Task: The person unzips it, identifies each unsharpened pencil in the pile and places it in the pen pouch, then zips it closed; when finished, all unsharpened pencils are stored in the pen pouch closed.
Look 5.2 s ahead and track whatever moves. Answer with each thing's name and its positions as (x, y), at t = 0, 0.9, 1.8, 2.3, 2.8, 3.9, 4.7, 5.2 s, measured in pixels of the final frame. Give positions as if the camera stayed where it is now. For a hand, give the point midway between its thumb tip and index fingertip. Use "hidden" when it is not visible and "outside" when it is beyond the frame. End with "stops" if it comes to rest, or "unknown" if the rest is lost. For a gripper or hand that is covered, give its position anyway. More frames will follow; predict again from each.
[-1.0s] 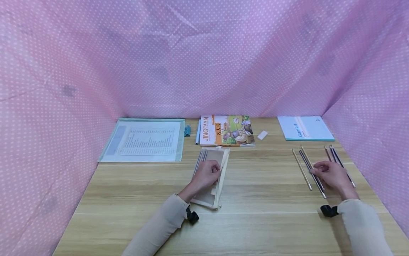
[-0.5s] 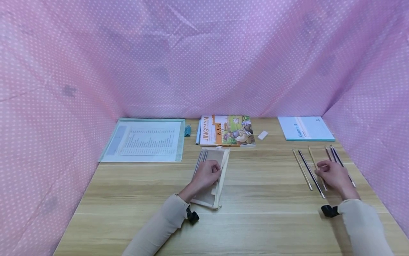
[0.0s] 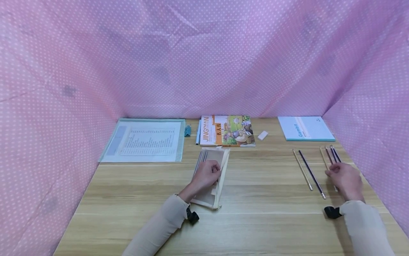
dark blue pencil: (312, 174) (312, 174) (317, 173) (313, 170) (309, 167) (273, 174) (244, 180) (230, 179)
right hand: (331, 172) (315, 170) (318, 173) unknown

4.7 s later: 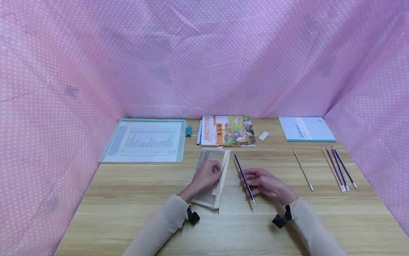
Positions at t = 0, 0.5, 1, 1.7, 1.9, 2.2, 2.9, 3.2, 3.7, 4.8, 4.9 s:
dark blue pencil: (245, 180) (231, 179) (226, 182) hidden hidden hidden hidden hidden hidden hidden hidden
left hand: (220, 175) (220, 174) (220, 174) (220, 174) (220, 174) (221, 174) (221, 175) (221, 176) (219, 181) (204, 214) (201, 212)
right hand: (242, 180) (228, 175) (223, 174) (222, 174) (227, 170) (238, 160) (224, 147) (223, 150) (223, 152) (228, 157) (230, 159)

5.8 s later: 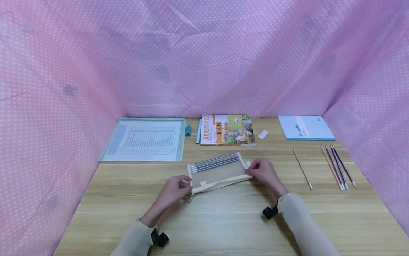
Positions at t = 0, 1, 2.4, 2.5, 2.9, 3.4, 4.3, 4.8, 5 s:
mesh pen pouch with cream zipper: (219, 172) (220, 166) stops
left hand: (190, 187) (193, 170) stops
right hand: (246, 172) (249, 173) (188, 191) (188, 190) (192, 186) (192, 183) (208, 181) (220, 181) (227, 180)

